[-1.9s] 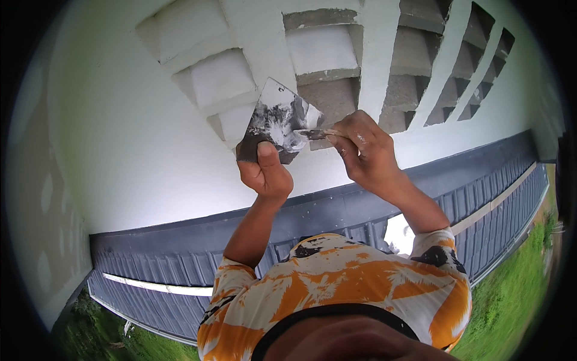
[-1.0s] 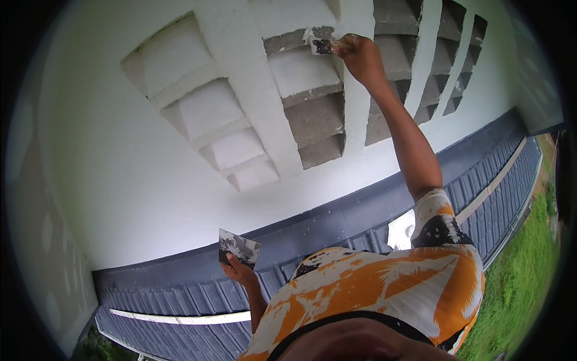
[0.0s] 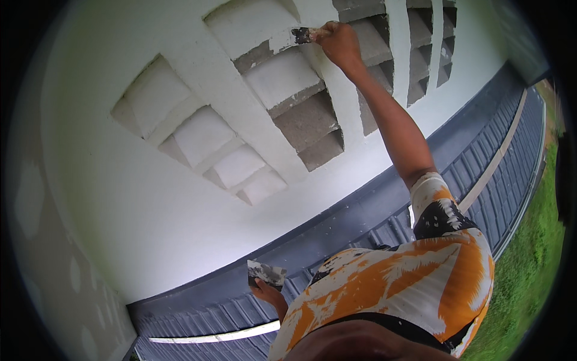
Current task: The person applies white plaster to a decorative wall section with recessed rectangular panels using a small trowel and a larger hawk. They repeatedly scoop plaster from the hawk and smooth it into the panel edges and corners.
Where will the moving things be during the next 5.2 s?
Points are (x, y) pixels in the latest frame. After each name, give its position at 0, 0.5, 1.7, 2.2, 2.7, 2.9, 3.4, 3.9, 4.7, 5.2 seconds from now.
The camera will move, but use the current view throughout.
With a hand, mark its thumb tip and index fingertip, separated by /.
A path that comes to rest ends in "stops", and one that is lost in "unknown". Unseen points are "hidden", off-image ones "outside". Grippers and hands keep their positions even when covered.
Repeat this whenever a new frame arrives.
wide metal plaster scraper (hawk): (266, 274) (268, 271) (264, 178) (275, 188) (266, 222) (255, 246) (262, 273) stops
small wooden-handled putty knife: (307, 35) (321, 28) (306, 127) (305, 103) (320, 24) (316, 32) (317, 30) (298, 48) (303, 42) (319, 43)
left hand: (256, 279)/(255, 275) (257, 275)/(256, 271) (240, 189)/(237, 175) (254, 193)/(255, 186) (249, 227)/(247, 219) (239, 246)/(239, 242) (249, 273)/(248, 268) stops
right hand: (312, 35)/(321, 33) (326, 27)/(332, 30) (307, 116)/(317, 127) (315, 108)/(322, 98) (332, 24)/(336, 22) (325, 29)/(329, 28) (327, 28)/(329, 26) (307, 45)/(311, 43) (310, 41)/(317, 41) (324, 48)/(317, 50)

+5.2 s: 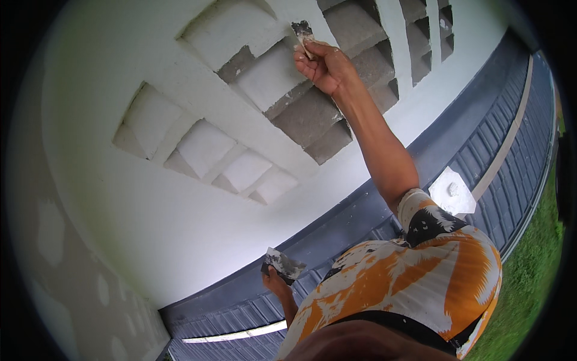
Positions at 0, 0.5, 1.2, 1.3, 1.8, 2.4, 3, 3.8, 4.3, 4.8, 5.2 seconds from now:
wide metal plaster scraper (hawk): (283, 266) (282, 266) (282, 267) (284, 272) (290, 271) (293, 276) (302, 263) (296, 259) (294, 264) stops
small wooden-handled putty knife: (304, 35) (240, 59) (243, 73) (258, 63) (311, 19) (304, 12) (278, 22) (282, 33) (274, 39) (290, 19) (301, 47)
left hand: (271, 267)/(271, 263) (270, 268)/(270, 263) (270, 268)/(270, 263) (272, 274)/(273, 268) (278, 273)/(279, 269) (282, 277)/(283, 274) (291, 265)/(292, 261) (284, 261)/(284, 255) (282, 267)/(283, 262) stops
right hand: (309, 40)/(304, 43) (239, 66)/(235, 67) (254, 80)/(255, 87) (267, 69)/(272, 70) (315, 21)/(321, 20) (311, 11)/(315, 13) (279, 19)/(282, 13) (292, 31)/(294, 31) (289, 34)/(289, 33) (302, 21)/(302, 23) (312, 49)/(310, 51)

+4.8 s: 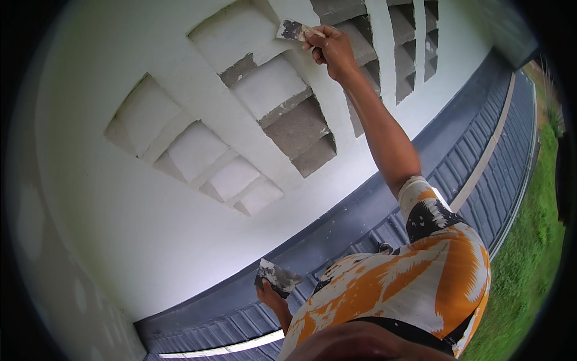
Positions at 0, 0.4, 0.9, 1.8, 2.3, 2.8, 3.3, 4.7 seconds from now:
small wooden-handled putty knife: (297, 32) (303, 60) (325, 31) (282, 45) (309, 34) (297, 76) (294, 66) (310, 60)
right hand: (308, 35)/(307, 37) (313, 63)/(311, 65) (330, 38)/(330, 36) (296, 45)/(296, 41) (317, 41)/(318, 43) (306, 82)/(310, 83) (296, 75)/(306, 79) (317, 66)/(318, 66)

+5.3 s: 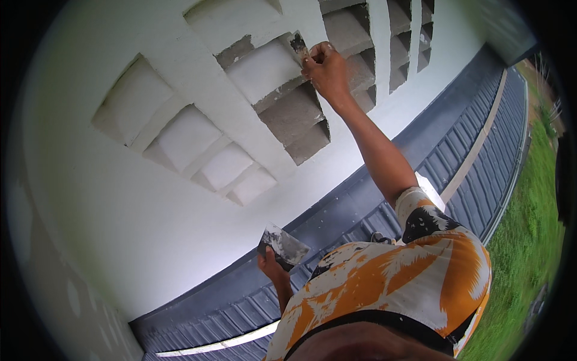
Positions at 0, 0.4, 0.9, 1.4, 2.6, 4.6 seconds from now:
wide metal plaster scraper (hawk): (283, 247) (282, 248) (279, 243) (284, 243) (278, 245) (258, 236)
small wooden-handled putty knife: (300, 47) (296, 56) (314, 35) (318, 45) (297, 65) (287, 50)
left hand: (268, 248)/(267, 242) (268, 249)/(266, 243) (264, 244)/(263, 237) (269, 243)/(269, 236) (262, 245)/(262, 236) (242, 234)/(248, 218)
right hand: (306, 56)/(313, 57) (295, 67)/(303, 71) (326, 36)/(326, 40) (329, 47)/(330, 50) (297, 76)/(305, 81) (288, 60)/(293, 66)

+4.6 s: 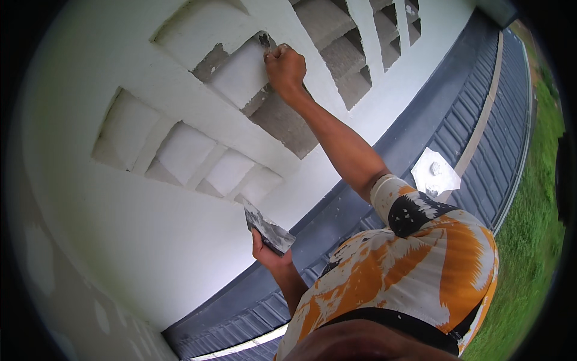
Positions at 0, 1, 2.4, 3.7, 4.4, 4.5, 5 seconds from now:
wide metal plaster scraper (hawk): (268, 230) (282, 226) (314, 185) (390, 177) (379, 164) (377, 164) (364, 163)
small wooden-handled putty knife: (267, 44) (301, 41) (344, 165) (411, 168) (404, 158) (400, 154) (413, 171)
left hand: (252, 230)/(255, 214) (267, 228)/(270, 214) (296, 184)/(302, 173) (381, 171)/(383, 170) (369, 158)/(372, 155) (369, 159)/(371, 156) (355, 157)/(359, 154)
right hand: (269, 54)/(276, 59) (311, 39)/(311, 41) (354, 156)/(352, 157) (415, 179)/(412, 173) (409, 165)/(408, 166) (404, 163)/(403, 160) (416, 176)/(415, 175)

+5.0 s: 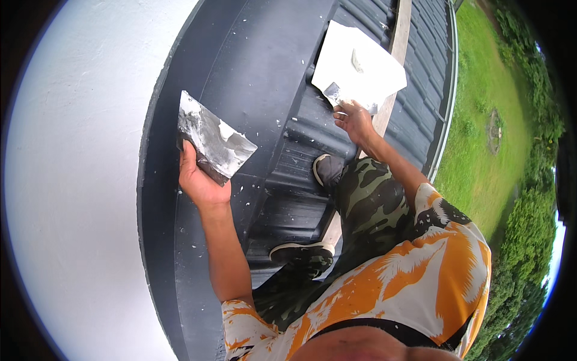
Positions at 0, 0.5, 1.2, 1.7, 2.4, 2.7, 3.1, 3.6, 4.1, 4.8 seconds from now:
wide metal plaster scraper (hawk): (213, 141) (212, 168) (210, 187) (189, 191) (186, 195) (189, 193) (187, 196) (186, 196) (190, 200) (260, 123)
small wooden-handled putty knife: (336, 97) (329, 101) (323, 102) stops
wide metal scraper with dark grip: (371, 107) (371, 107) (364, 107) (386, 86) (359, 78) (356, 76) (352, 68) (355, 75) (349, 79) (347, 72)
left hand: (183, 143)/(191, 124) (189, 174)/(192, 157) (191, 190)/(195, 173) (170, 199)/(173, 179) (166, 205)/(165, 183) (168, 204)/(170, 183) (167, 206)/(167, 185) (166, 210)/(165, 190) (169, 212)/(168, 192) (235, 126)/(236, 113)
right hand: (343, 104)/(341, 103) (329, 106)/(324, 107) (360, 108)/(359, 107) (378, 86)/(374, 80) (366, 81)/(359, 75) (362, 78)/(355, 73) (360, 70)/(356, 65) (355, 81)/(353, 78) (356, 82)/(350, 75) (353, 69)/(343, 62)

